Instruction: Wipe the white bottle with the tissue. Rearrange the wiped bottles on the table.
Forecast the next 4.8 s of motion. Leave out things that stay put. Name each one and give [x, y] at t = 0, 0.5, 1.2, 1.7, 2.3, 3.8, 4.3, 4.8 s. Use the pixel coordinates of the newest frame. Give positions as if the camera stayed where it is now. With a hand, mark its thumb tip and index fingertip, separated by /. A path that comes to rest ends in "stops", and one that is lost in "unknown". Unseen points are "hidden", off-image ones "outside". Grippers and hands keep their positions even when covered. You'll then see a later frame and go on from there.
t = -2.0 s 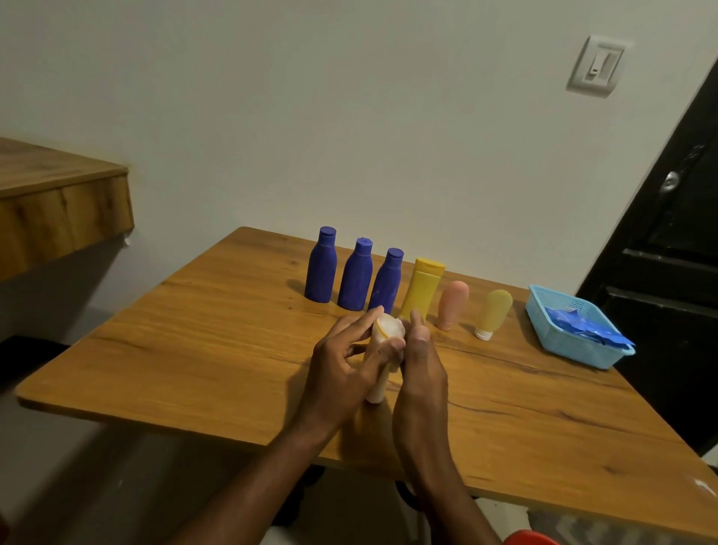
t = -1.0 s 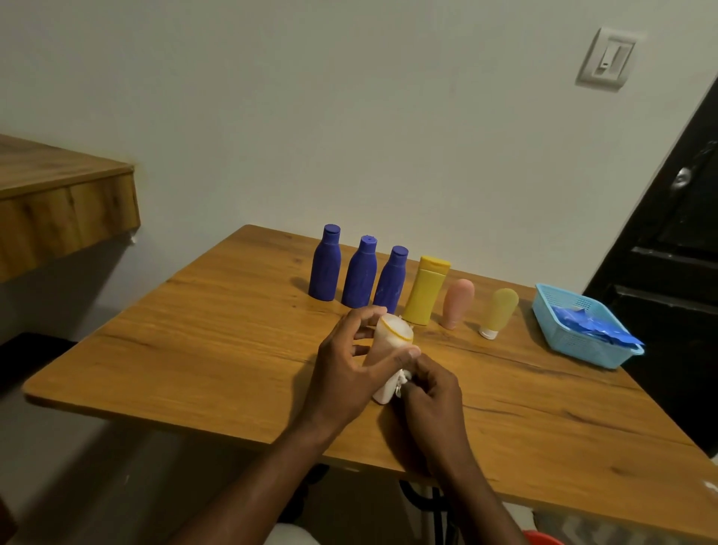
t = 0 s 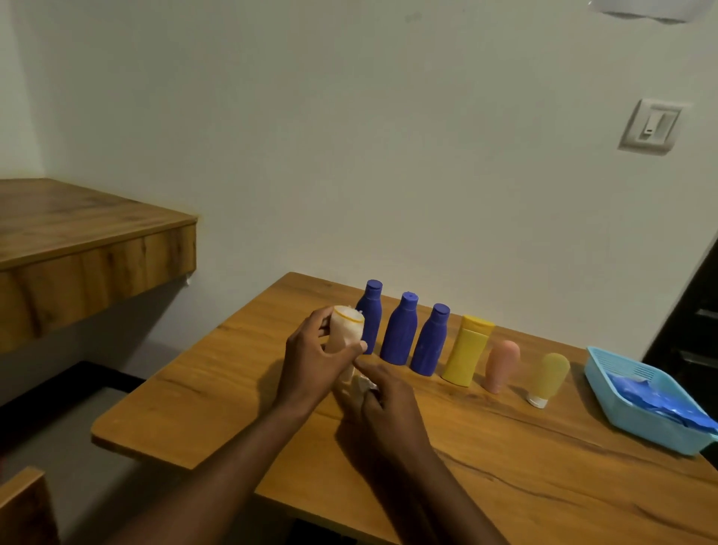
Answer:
white bottle with yellow rim: [344, 340] [330, 311] stops
crumpled white tissue: [361, 385] [334, 362] [341, 361] [374, 377] [462, 435] [484, 461] stops
pale yellow squeeze bottle: [547, 379] [547, 379] [547, 379] [547, 379] [547, 379] [547, 379] [552, 379] [544, 327]
left hand: [363, 344]/[332, 304] [345, 313]/[320, 283] [343, 323]/[303, 287] [374, 371]/[372, 359] [472, 436]/[473, 419] [562, 375]/[567, 348] [561, 408]/[552, 381] [584, 388]/[565, 361]
right hand: [356, 383]/[351, 354] [338, 360]/[333, 336] [347, 360]/[339, 343] [377, 374]/[373, 367] [472, 438]/[471, 435] [583, 357]/[579, 343] [560, 368]/[553, 358] [553, 317]/[548, 308]

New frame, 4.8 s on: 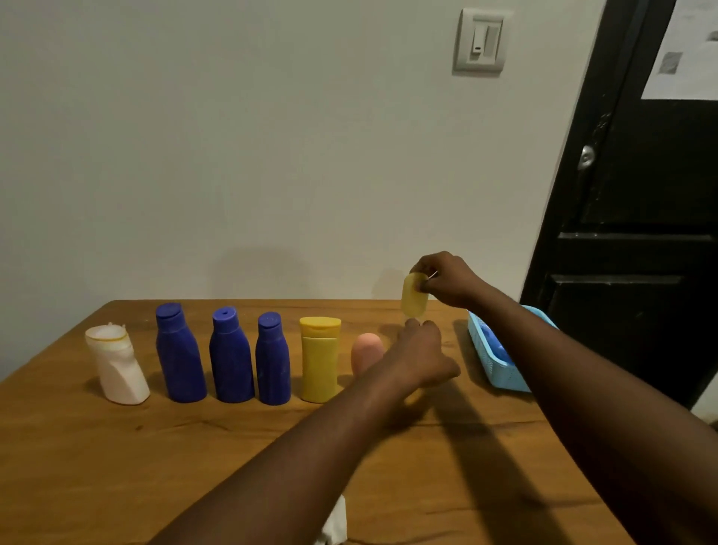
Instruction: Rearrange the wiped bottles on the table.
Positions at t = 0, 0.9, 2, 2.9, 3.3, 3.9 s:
pink squeeze bottle: [367, 355] [367, 355] [367, 355] [385, 306] [382, 287] [387, 302]
left hand: [457, 364]/[437, 334] [449, 358]/[423, 325] [455, 387]/[442, 363] [432, 373]/[406, 328] [418, 356]/[391, 325] [415, 351]/[390, 330]
right hand: [420, 284]/[414, 275] [424, 287]/[419, 278] [390, 291]/[389, 281] [393, 292]/[381, 280] [385, 271]/[376, 261] [388, 287]/[382, 281]

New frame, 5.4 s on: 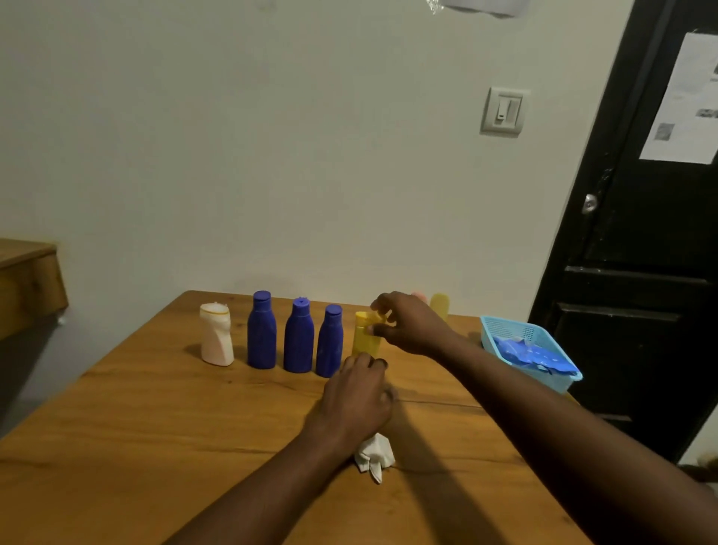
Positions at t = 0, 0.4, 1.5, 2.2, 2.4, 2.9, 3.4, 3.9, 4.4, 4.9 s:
slim blue bottle: [330, 342] [330, 342] [330, 342] [330, 342] [330, 342] [330, 334] [345, 321] [358, 288] [356, 294] [354, 294]
yellow flat bottle: [366, 338] [379, 325] [396, 302] [383, 296] stops
left hand: [392, 383]/[390, 356] [399, 375]/[395, 342] [412, 341]/[393, 322] [389, 357]/[396, 346] [367, 359]/[372, 348] [350, 358]/[350, 348] [363, 339]/[364, 340] [368, 323]/[370, 319] [374, 329]/[376, 323] [372, 329]/[374, 323]
right hand: [368, 327]/[372, 305] [381, 306]/[384, 297] [400, 284]/[400, 274] [361, 290]/[362, 277] [333, 304]/[341, 287] [325, 315]/[326, 306] [345, 303]/[344, 295] [362, 265]/[360, 258] [361, 276]/[360, 270] [361, 279]/[360, 269]

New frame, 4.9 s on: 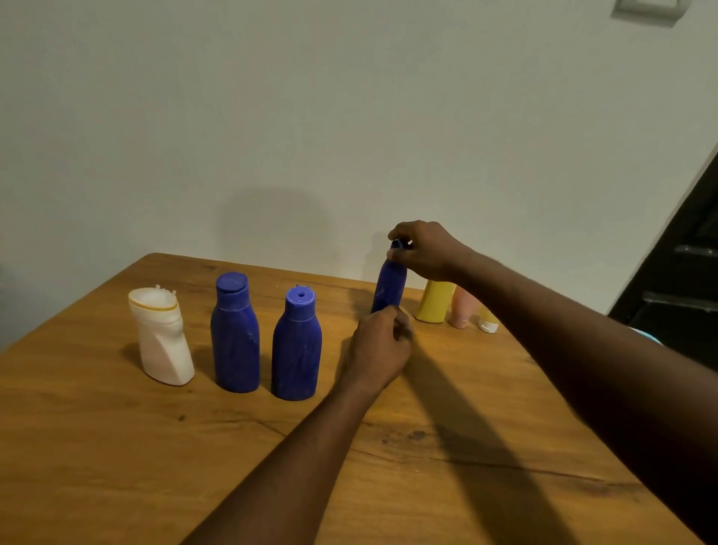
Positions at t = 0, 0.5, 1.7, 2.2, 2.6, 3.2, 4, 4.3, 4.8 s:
medium blue bottle: [296, 345] [296, 345] [313, 324] [362, 264] [360, 270] [357, 276] stops
left hand: [407, 329]/[409, 319] [419, 334]/[422, 325] [336, 386]/[333, 368] [372, 312]/[363, 289] [374, 323]/[358, 295] [372, 323]/[354, 295] [366, 321]/[348, 292] [366, 364]/[359, 334] [260, 370]/[258, 339]
right hand: [393, 253]/[392, 236] [405, 238]/[402, 216] [307, 301]/[323, 279] [367, 234]/[368, 226] [363, 245]/[367, 232] [359, 246]/[368, 237] [368, 238]/[378, 214] [370, 256]/[376, 236] [232, 294]/[257, 243]

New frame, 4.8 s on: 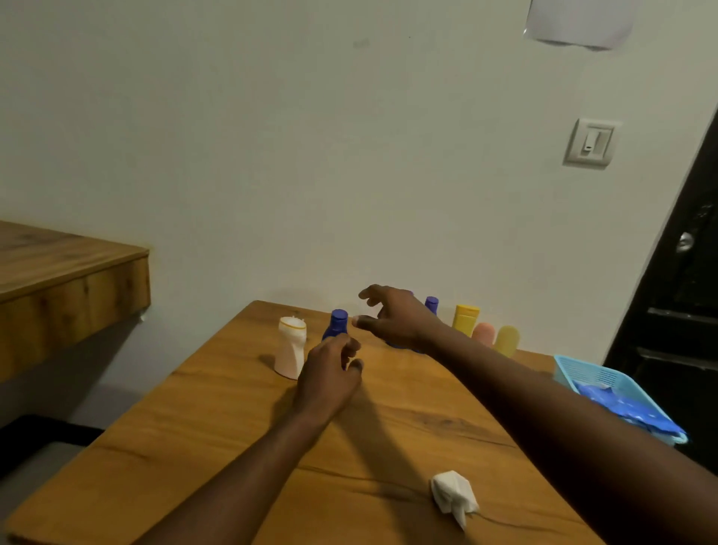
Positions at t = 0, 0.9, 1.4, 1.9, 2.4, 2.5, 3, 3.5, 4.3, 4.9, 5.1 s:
white bottle with yellow rim: [291, 347] [291, 347] [291, 347] [291, 347] [291, 347] [291, 347] [291, 347] [291, 347] [300, 336] [339, 307] [338, 310]
large blue bottle: [334, 331] [375, 315] stops
left hand: [360, 360]/[358, 344] [376, 351]/[372, 341] [378, 349]/[369, 327] [379, 348]/[368, 324] [379, 350]/[368, 326] [379, 350]/[368, 326] [377, 349]/[370, 327] [343, 359]/[342, 346] [297, 360]/[289, 343] [341, 336]/[327, 314] [341, 340]/[327, 315]
right hand: [353, 316]/[360, 292] [378, 292]/[377, 278] [378, 290]/[374, 282] [379, 290]/[378, 284] [378, 290]/[377, 284] [378, 290]/[378, 284] [379, 284]/[379, 272] [344, 309]/[346, 297] [296, 317]/[301, 299] [337, 289]/[338, 283] [338, 292]/[340, 286]

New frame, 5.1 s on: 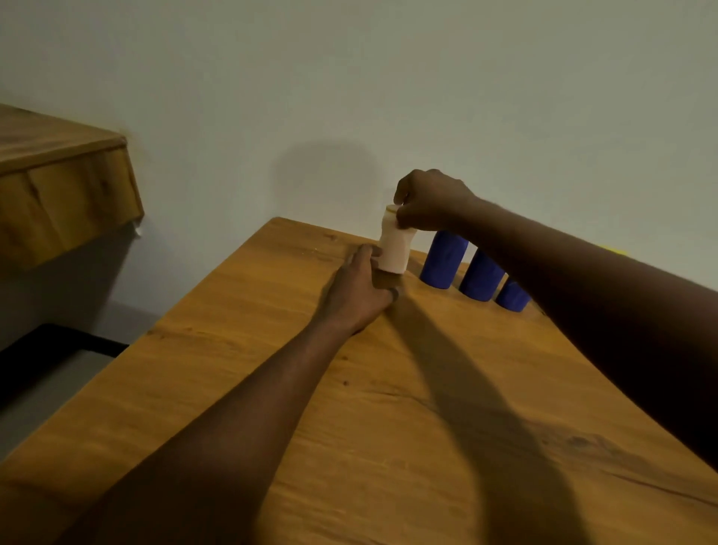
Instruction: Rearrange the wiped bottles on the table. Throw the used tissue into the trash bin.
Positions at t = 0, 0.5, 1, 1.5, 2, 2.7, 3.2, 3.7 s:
left hand: [400, 288]/[379, 248] [405, 294]/[382, 251] [404, 292]/[379, 249] [425, 335]/[411, 297] [571, 543]/[532, 485] outside outside outside
right hand: [400, 214]/[402, 205] [405, 217]/[403, 201] [413, 213]/[409, 189] [460, 269]/[448, 247] outside/[564, 498] outside outside unknown

